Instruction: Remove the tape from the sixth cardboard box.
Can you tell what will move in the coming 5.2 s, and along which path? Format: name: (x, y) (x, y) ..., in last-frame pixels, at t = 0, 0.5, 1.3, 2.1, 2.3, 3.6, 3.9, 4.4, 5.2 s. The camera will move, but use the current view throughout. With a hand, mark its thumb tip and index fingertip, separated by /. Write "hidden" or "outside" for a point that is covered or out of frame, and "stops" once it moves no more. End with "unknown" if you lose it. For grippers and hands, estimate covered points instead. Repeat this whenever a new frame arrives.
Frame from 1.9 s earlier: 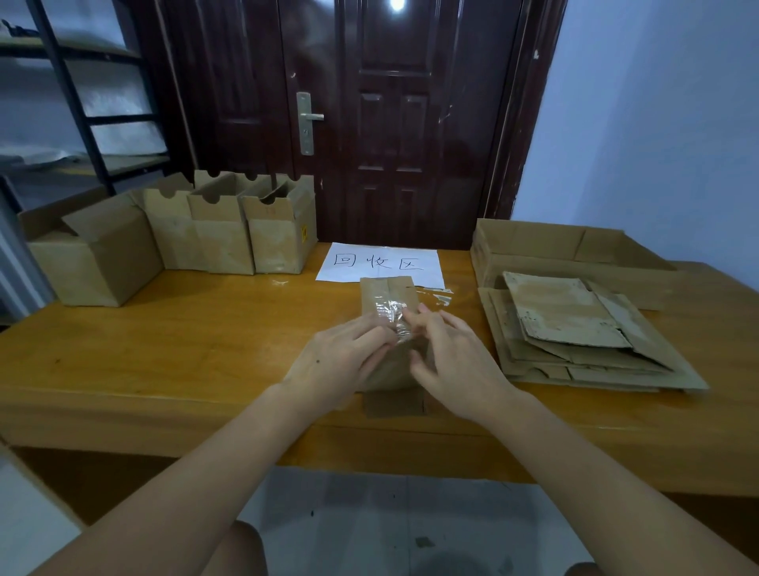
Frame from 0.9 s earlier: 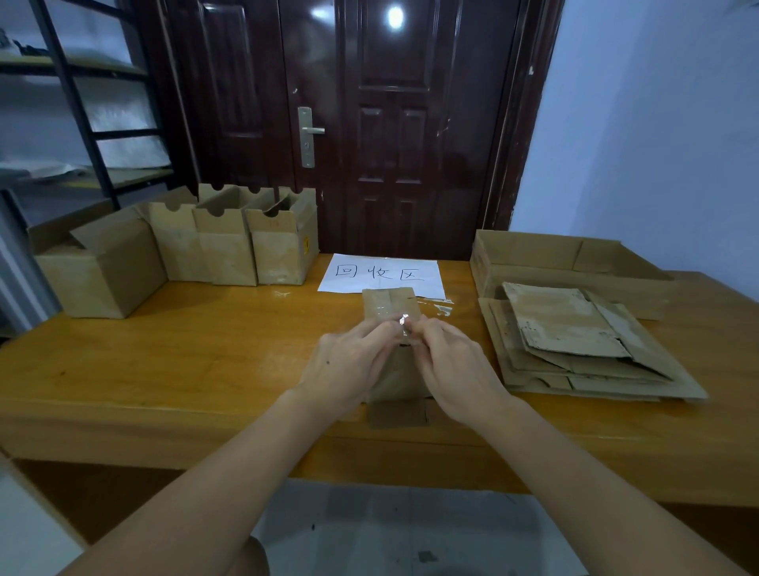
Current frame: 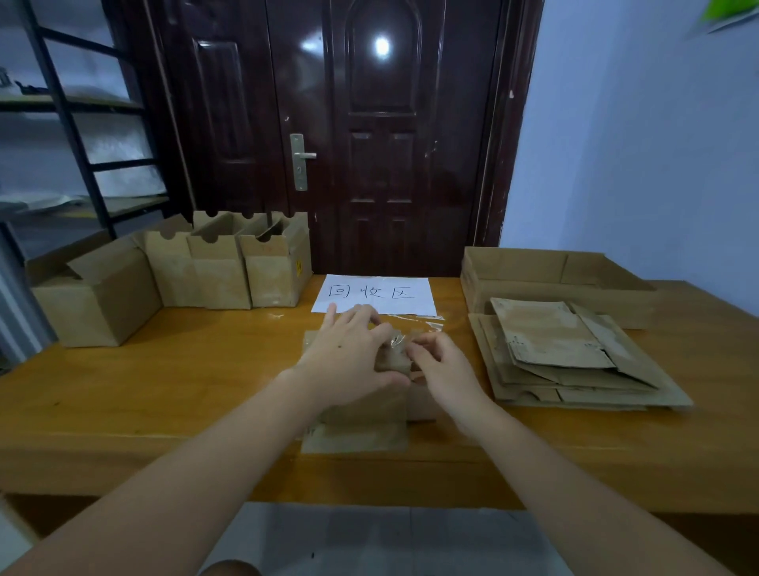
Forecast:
small brown cardboard box with printed flaps: (362, 398) (375, 412) (377, 405) (377, 403) (380, 401) (378, 404) stops
strip of clear packing tape: (395, 346) (393, 365) (386, 357) (380, 358) (382, 356) (382, 347) (379, 355) (376, 348) (375, 356)
left hand: (413, 373)/(390, 342) (389, 335)/(379, 340) (373, 312)/(371, 333) (364, 322)/(365, 311) (364, 317)/(375, 337) (367, 330)/(360, 336) (375, 338)/(372, 338) (375, 346)/(372, 344) (369, 350)/(372, 354)
right hand: (409, 343)/(408, 339) (401, 329)/(399, 332) (394, 331)/(395, 316) (381, 322)/(379, 324) (380, 324)/(375, 311) (369, 341)/(371, 332) (378, 331)/(375, 337) (373, 340)/(377, 344) (381, 362)/(370, 344)

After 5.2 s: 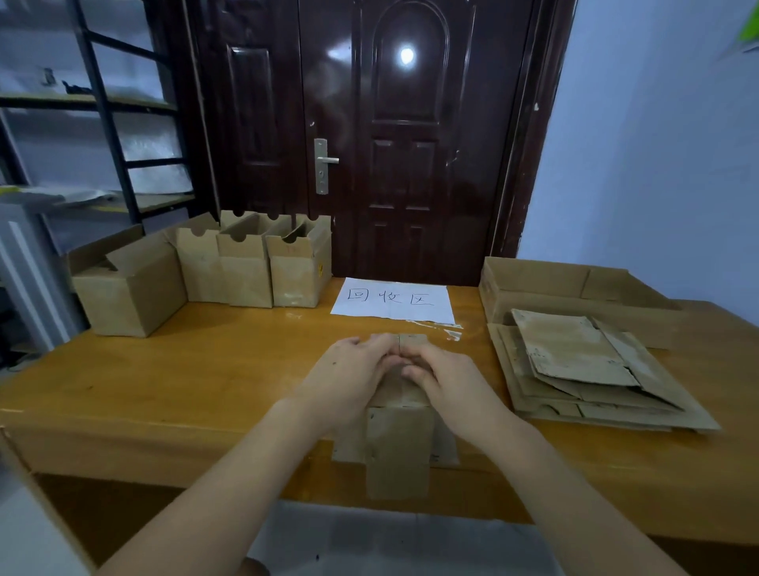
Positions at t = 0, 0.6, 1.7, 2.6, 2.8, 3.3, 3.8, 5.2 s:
small brown cardboard box with printed flaps: (397, 413) (400, 414) (406, 404) (406, 403) (408, 397) (390, 391) (390, 391) (404, 377)
strip of clear packing tape: (398, 360) (402, 362) (412, 362) (413, 348) (420, 325) (478, 275) (512, 283) hidden
left hand: (393, 354)/(396, 358) (400, 361)/(398, 371) (409, 376)/(407, 386) (417, 365)/(404, 367) (423, 327)/(407, 340) (477, 294)/(462, 287) (465, 293)/(452, 286) (405, 350)/(383, 335)
right hand: (404, 367)/(394, 348) (402, 373)/(401, 375) (417, 392)/(421, 383) (420, 358)/(407, 339) (435, 326)/(418, 311) (486, 280)/(479, 274) (526, 285)/(520, 278) (452, 383)/(426, 338)

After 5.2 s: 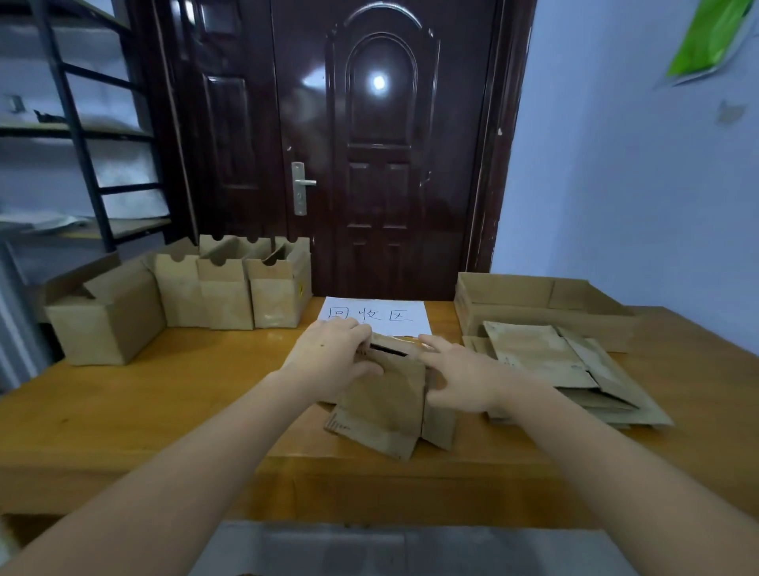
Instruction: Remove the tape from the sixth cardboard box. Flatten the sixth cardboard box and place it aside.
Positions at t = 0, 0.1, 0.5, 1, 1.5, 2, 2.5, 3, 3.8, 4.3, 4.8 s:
small brown cardboard box with printed flaps: (385, 392) (383, 392) (386, 391) (389, 391) (395, 387) (390, 365) (396, 405) (400, 419) (401, 415) (454, 337) (534, 366)
left hand: (383, 364)/(362, 351) (386, 368)/(361, 359) (359, 384)/(360, 348) (349, 397)/(377, 349) (363, 403)/(352, 339) (345, 343)/(343, 320) (374, 410)/(358, 358) (368, 444)/(361, 395) (370, 445)/(364, 394) (441, 366)/(411, 299) (535, 377)/(497, 334)
right hand: (428, 394)/(403, 352) (427, 406)/(404, 350) (422, 399)/(406, 367) (429, 399)/(401, 349) (413, 385)/(434, 321) (433, 345)/(458, 314) (427, 437)/(428, 362) (428, 442)/(428, 376) (428, 440)/(439, 376) (499, 363)/(516, 311) (588, 387)/(589, 354)

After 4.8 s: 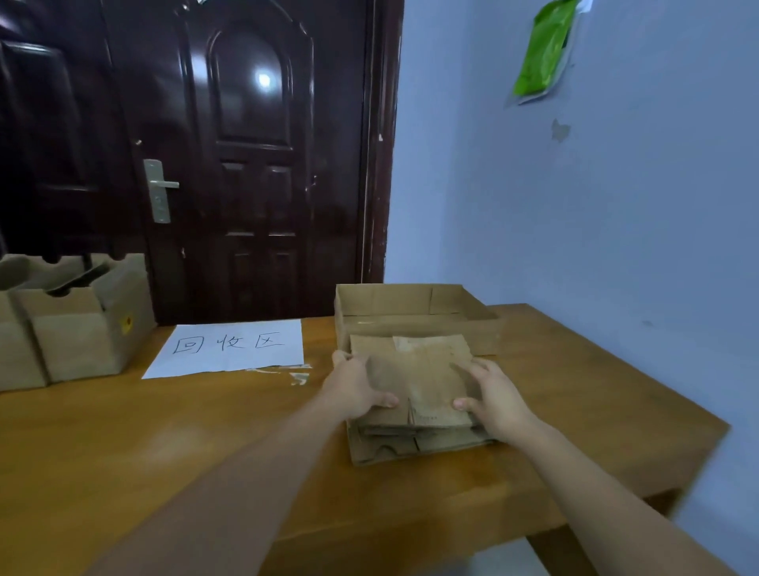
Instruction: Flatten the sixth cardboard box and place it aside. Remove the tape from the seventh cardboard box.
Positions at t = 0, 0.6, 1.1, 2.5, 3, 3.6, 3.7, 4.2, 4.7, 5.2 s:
small brown cardboard box with printed flaps: (413, 380) (407, 395) (409, 393) hidden hidden hidden hidden (422, 374) stops
wide brown cardboard box with long flaps: outside outside outside outside outside outside outside (69, 396) (142, 402) (160, 401)
left hand: (401, 402)/(366, 355) (395, 413)/(377, 372) (393, 408)/(386, 377) outside outside outside outside (79, 382)/(88, 341) (150, 415)/(146, 382) (175, 407)/(148, 369)
right hand: (454, 403)/(455, 366) (439, 404)/(442, 390) (439, 405)/(442, 390) outside outside outside outside (115, 370)/(124, 366) (192, 376)/(203, 385) (201, 385)/(211, 331)

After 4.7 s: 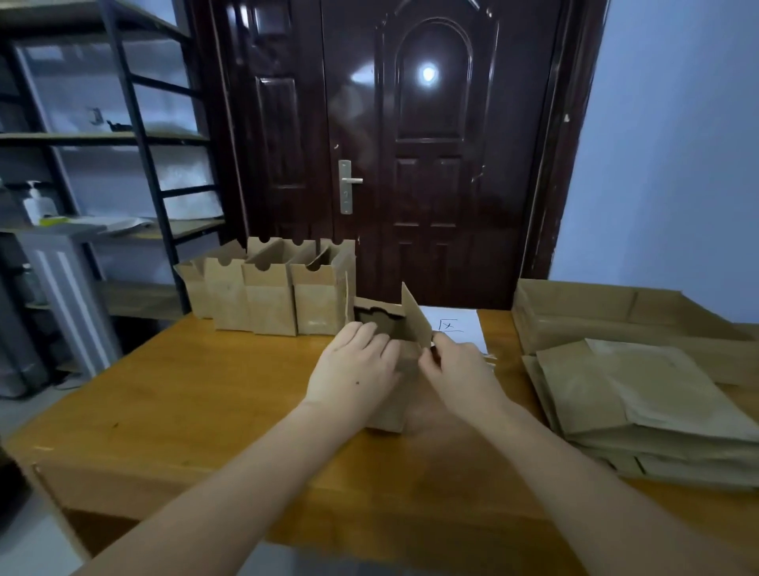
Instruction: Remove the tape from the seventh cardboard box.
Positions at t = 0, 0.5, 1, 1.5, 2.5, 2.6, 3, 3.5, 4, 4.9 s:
wide brown cardboard box with long flaps: (385, 362) (399, 365) (395, 365) (393, 365) (403, 366) (405, 365) (411, 372) (411, 335) (425, 386) (421, 402)
left hand: (394, 374)/(388, 347) (413, 372)/(387, 337) (400, 371)/(377, 343) (402, 371)/(372, 328) (387, 386)/(386, 333) (361, 374)/(355, 311) (364, 411)/(358, 362) (356, 353)/(350, 355) (362, 323)/(343, 374) (423, 389)/(413, 364)
right hand: (423, 348)/(429, 357) (431, 357)/(438, 312) (421, 367)/(444, 327) (414, 370)/(420, 327) (415, 385)/(434, 335) (428, 388)/(434, 337) (468, 396)/(483, 330) (467, 373)/(472, 339) (489, 322)/(482, 342) (443, 378)/(438, 345)

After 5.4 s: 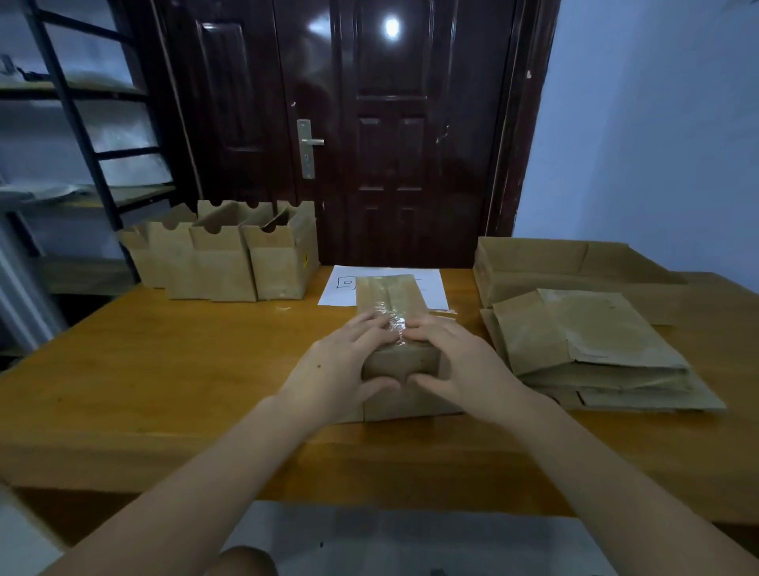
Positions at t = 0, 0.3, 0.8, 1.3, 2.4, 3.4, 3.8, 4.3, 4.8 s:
left hand: (398, 379)/(395, 326) (399, 374)/(391, 334) (398, 369)/(387, 336) (381, 383)/(390, 328) (390, 381)/(389, 334) (396, 360)/(383, 337) (387, 371)/(389, 332) (388, 368)/(385, 335) (391, 362)/(384, 337)
right hand: (411, 377)/(401, 327) (412, 381)/(405, 333) (405, 382)/(404, 335) (404, 369)/(402, 337) (408, 376)/(403, 335) (394, 382)/(402, 339) (393, 369)/(402, 340) (407, 352)/(401, 336) (416, 375)/(400, 335)

